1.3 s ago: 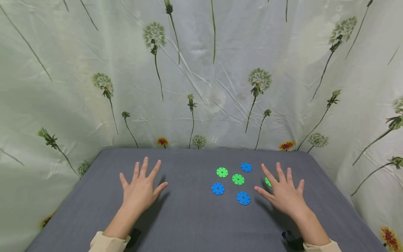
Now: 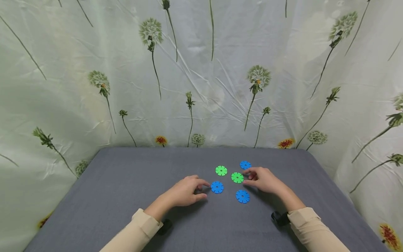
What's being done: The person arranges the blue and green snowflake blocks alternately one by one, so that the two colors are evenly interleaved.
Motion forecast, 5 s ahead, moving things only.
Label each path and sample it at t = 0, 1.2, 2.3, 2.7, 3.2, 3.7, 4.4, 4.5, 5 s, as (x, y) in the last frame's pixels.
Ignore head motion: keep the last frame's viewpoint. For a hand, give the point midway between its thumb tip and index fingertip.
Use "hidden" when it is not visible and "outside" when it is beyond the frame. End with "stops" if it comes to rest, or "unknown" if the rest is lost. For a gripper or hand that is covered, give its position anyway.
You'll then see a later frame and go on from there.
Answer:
blue snowflake block: (217, 187) (211, 192) (210, 192) (210, 192) (211, 192) (209, 193) (189, 176) (183, 172) (170, 170)
left hand: (206, 193) (207, 198) (209, 195) (210, 195) (210, 196) (210, 197) (189, 179) (184, 176) (170, 172)

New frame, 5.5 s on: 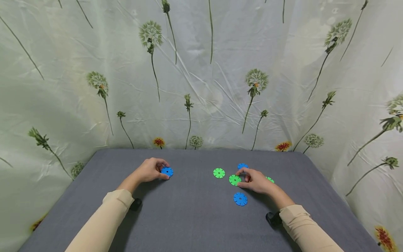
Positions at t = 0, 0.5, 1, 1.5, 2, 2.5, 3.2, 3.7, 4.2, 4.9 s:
green snowflake block: (235, 180) (235, 180) (235, 180) (236, 179) (236, 180) (236, 180) (235, 178) (219, 172) (199, 172) (185, 174)
right hand: (235, 181) (235, 182) (236, 182) (236, 181) (234, 181) (234, 183) (233, 181) (216, 175) (196, 175) (181, 177)

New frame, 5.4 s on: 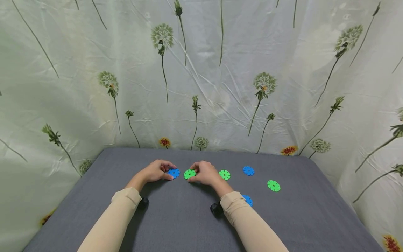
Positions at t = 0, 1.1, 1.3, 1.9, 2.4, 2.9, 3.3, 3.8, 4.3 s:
right hand: (186, 177) (185, 176) (185, 176) (185, 176) (186, 176) (196, 175) (212, 177) (233, 187) (244, 198)

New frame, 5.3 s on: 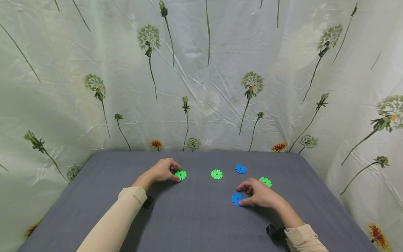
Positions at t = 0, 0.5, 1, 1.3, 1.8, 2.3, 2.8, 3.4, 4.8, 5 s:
blue snowflake block: (238, 200) (238, 199) (238, 198) (238, 198) (238, 198) (238, 199) (233, 191) (218, 178) (198, 175) (196, 175)
right hand: (237, 199) (237, 200) (237, 201) (237, 201) (236, 201) (236, 202) (231, 195) (215, 181) (194, 176) (193, 176)

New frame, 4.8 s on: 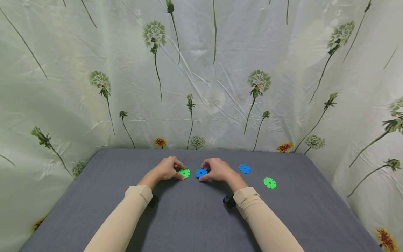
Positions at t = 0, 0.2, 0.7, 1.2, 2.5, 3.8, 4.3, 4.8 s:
left hand: (183, 175) (183, 175) (184, 175) (184, 175) (184, 175) (192, 174) (198, 176) (198, 176)
right hand: (198, 175) (196, 175) (195, 176) (195, 176) (197, 174) (219, 175) stops

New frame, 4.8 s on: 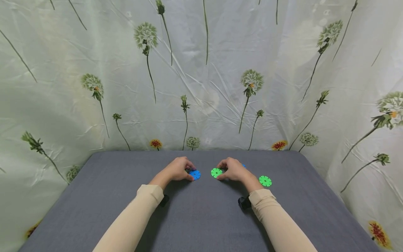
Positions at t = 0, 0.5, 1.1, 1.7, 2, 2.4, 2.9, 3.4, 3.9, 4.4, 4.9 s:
green snowflake block: (217, 172) (216, 172) (216, 173) (215, 173) (212, 174) (209, 174) stops
right hand: (215, 174) (215, 174) (212, 175) (211, 176) (208, 176) (205, 176) stops

